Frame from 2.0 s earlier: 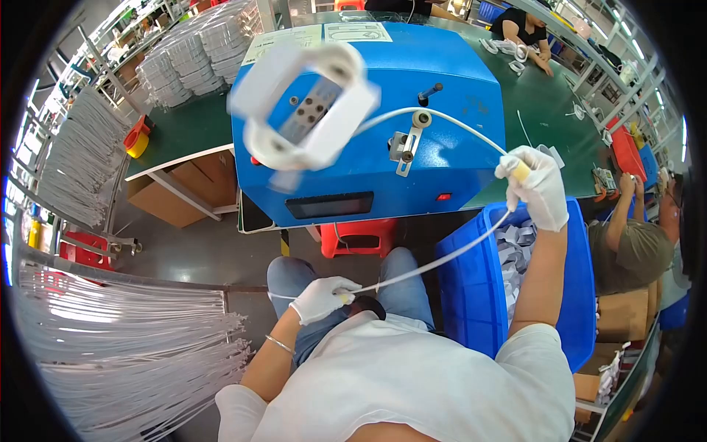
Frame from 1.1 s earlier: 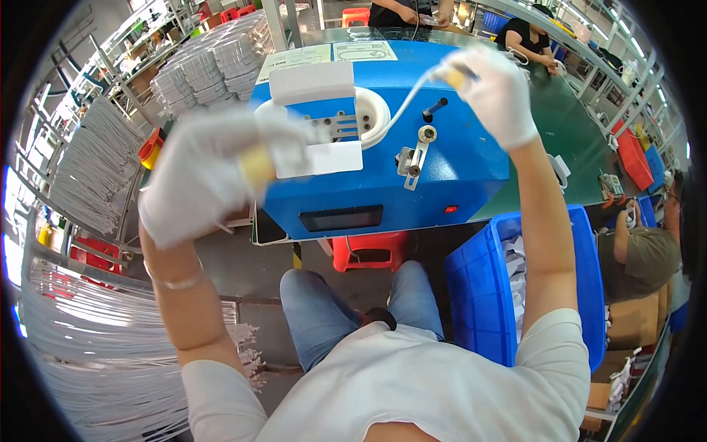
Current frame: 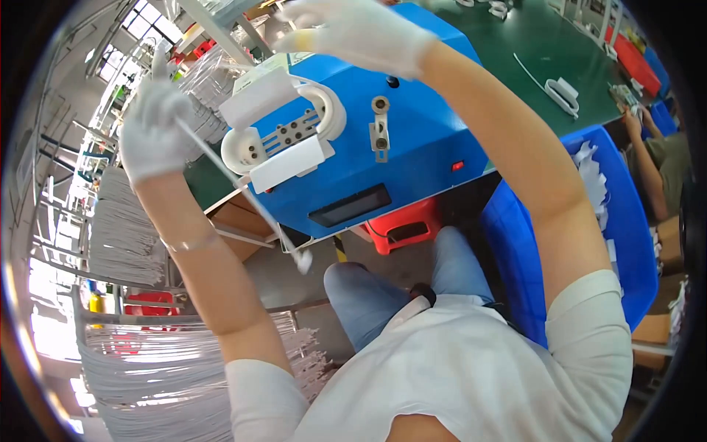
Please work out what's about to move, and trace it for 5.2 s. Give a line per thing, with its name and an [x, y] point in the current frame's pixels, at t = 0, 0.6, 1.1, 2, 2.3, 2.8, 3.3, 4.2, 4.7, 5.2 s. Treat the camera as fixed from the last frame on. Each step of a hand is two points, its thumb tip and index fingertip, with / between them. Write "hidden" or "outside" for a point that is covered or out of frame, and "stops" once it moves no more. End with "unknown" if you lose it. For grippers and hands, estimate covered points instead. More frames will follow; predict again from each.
white cable: [329, 110] [342, 128] [340, 125] [231, 148] [237, 166] [375, 114] [359, 114] [241, 154] [273, 102] [334, 106]
left hand: [144, 80]/[158, 55] [216, 11]/outside [197, 80]/[244, 69] [194, 198]/[199, 195] [248, 202]/[262, 201] [363, 226]/[372, 211] [164, 134]/[179, 118] [226, 139]/[231, 128] [253, 123]/[252, 98] [258, 120]/[257, 107]
right hand: [281, 39]/[286, 34] [354, 56]/[379, 91] [368, 53]/[375, 80] [362, 58]/[364, 91] [415, 183]/[420, 200] [445, 107]/[446, 117] [415, 47]/[415, 49] [315, 100]/[288, 94] [307, 93]/[297, 85] [272, 72]/[282, 75]

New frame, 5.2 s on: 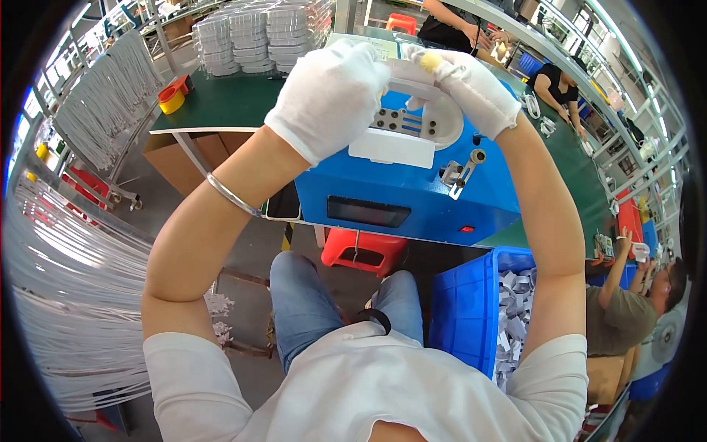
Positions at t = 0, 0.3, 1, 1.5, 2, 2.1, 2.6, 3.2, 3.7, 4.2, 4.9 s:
white cable: [442, 127] [434, 128] [350, 100] [356, 94] [378, 245] [373, 291] [380, 328] [386, 345] [382, 349] [389, 348] [447, 300]
white cardboard cable holder: [398, 114] [395, 112] [397, 113] [408, 108] [418, 258] [393, 304] [387, 332] [393, 340] [394, 351] [396, 349] [455, 308]
left hand: [372, 85]/[380, 75] [368, 75]/[374, 56] [325, 116]/[329, 85] [352, 157]/[359, 144] [335, 308]/[340, 177] [349, 303]/[353, 251] [372, 305]/[375, 303] [381, 306]/[384, 309] [379, 325]/[384, 315] [378, 320]/[386, 311] [437, 308]/[443, 267]
right hand: [420, 61]/[408, 66] [408, 78]/[404, 73] [426, 94]/[417, 88] [422, 89]/[417, 84] [446, 213]/[442, 207] [415, 268]/[409, 262] [399, 312]/[394, 302] [400, 317]/[399, 312] [411, 331]/[408, 325] [390, 319]/[407, 315] [473, 306]/[468, 302]

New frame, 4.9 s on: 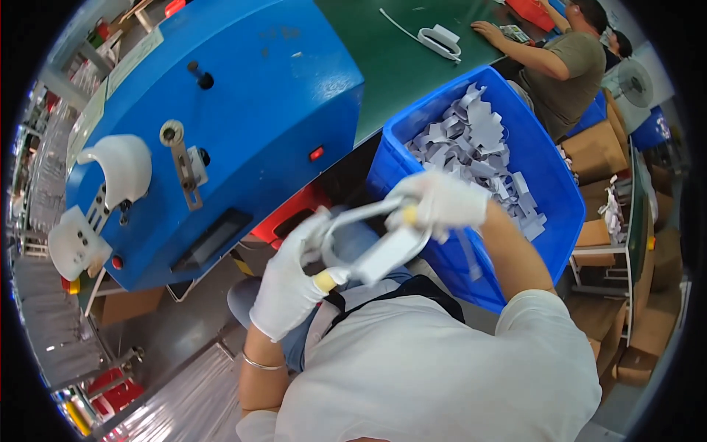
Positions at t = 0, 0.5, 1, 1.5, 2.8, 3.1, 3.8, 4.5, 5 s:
white cable: [370, 232] [440, 47] stops
white cardboard cable holder: [381, 238] [445, 42] stops
white cardboard cable holder: hidden hidden [475, 155] [216, 221] [96, 186] [87, 201] stops
white cable: hidden hidden hidden hidden hidden hidden outside [205, 321] [277, 293]
left hand: [349, 270]/[324, 217] [268, 281]/[255, 260] [266, 249]/[261, 230] [167, 225]/[130, 196] [148, 208]/[162, 197] [97, 387]/[93, 396] outside [178, 394]/[151, 371] [153, 378]/[188, 365]
right hand: [396, 225]/[394, 216] [467, 143]/[474, 133] [484, 158]/[480, 151] [273, 96]/[257, 76] [89, 130]/[92, 117] [96, 84]/[80, 62] [105, 313]/[80, 284] [282, 214]/[269, 213] [434, 119]/[404, 77]

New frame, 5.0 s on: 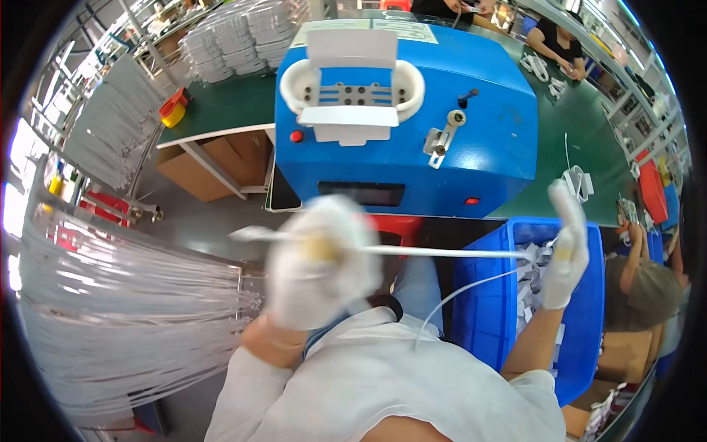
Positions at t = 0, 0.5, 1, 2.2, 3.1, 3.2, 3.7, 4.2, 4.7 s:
white cable: [442, 253] [422, 157] [464, 145] [545, 127] [493, 133] [488, 130] [467, 121] [415, 88] [303, 91]
left hand: [321, 227]/[349, 246] [273, 119]/[282, 124] [293, 102]/[295, 106] [314, 265]/[324, 254] [387, 293]/[392, 281] [386, 293]/[393, 282] [420, 282]/[432, 267] [355, 13]/[378, 10] [283, 59]/[298, 51]
right hand: [563, 225]/[558, 192] [510, 200]/[512, 206] [528, 175]/[527, 181] [577, 146]/[574, 147] [519, 147]/[511, 158] [517, 146]/[510, 158] [505, 136]/[497, 150] [447, 20]/[445, 10] [399, 49]/[387, 38]

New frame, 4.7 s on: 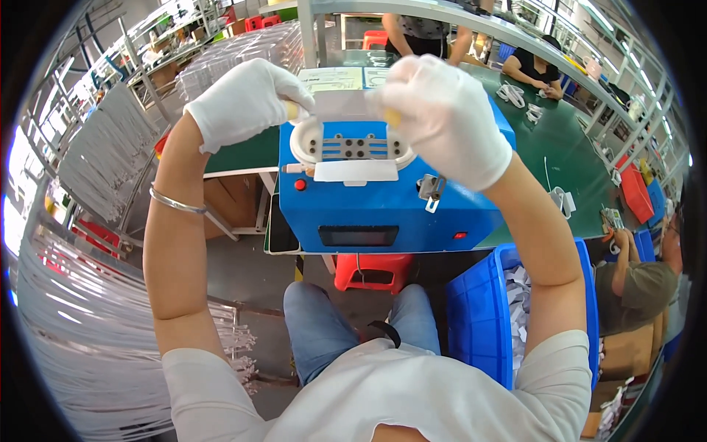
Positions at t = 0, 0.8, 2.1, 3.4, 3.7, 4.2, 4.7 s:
white cardboard cable holder: [353, 138] [361, 142] [364, 141] [547, 205] stops
white cable: [300, 138] [418, 142] [420, 139] [545, 211] stops
left hand: [293, 115]/[306, 107] [327, 110]/[328, 91] [296, 117]/[291, 100] [338, 259]/[328, 217] [332, 248]/[318, 216] [361, 247]/[348, 222] [373, 256]/[359, 236]
right hand: [396, 109]/[387, 100] [360, 95]/[355, 95] [377, 97]/[370, 102] [557, 245]/[558, 240] [519, 323]/[522, 318] [522, 340]/[528, 332] [534, 327]/[547, 319]

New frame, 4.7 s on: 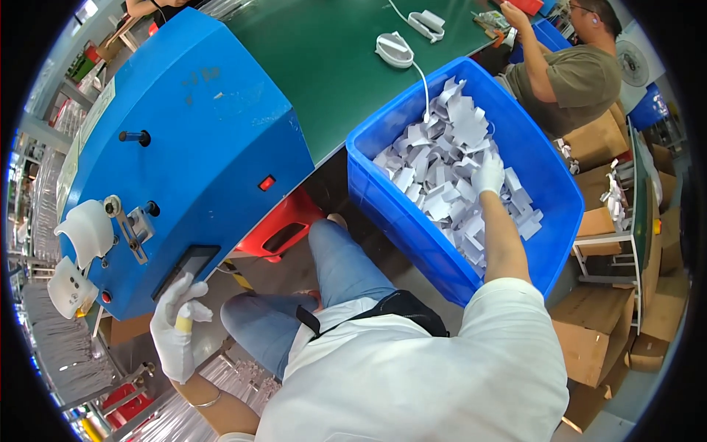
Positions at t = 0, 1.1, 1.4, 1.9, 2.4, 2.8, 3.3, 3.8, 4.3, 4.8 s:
white cardboard cable holder: hidden hidden hidden hidden hidden hidden [443, 171] [411, 150] [394, 149] [407, 139]
left hand: [186, 304]/[181, 276] [431, 206]/[414, 214] [428, 202]/[410, 211] [433, 199]/[424, 198] [426, 196]/[413, 201] [432, 206]/[429, 198] [276, 300]/[281, 292] [252, 313]/[257, 307] [257, 290]/[264, 284] [275, 270]/[283, 263]
right hand: [473, 175]/[482, 157] [485, 123]/[475, 127] [444, 134]/[443, 139] [411, 179]/[416, 181] [481, 241]/[469, 257] [449, 220]/[443, 218] [454, 173]/[457, 167] [427, 154]/[433, 144] [398, 159]/[410, 139] [415, 148]/[419, 138]

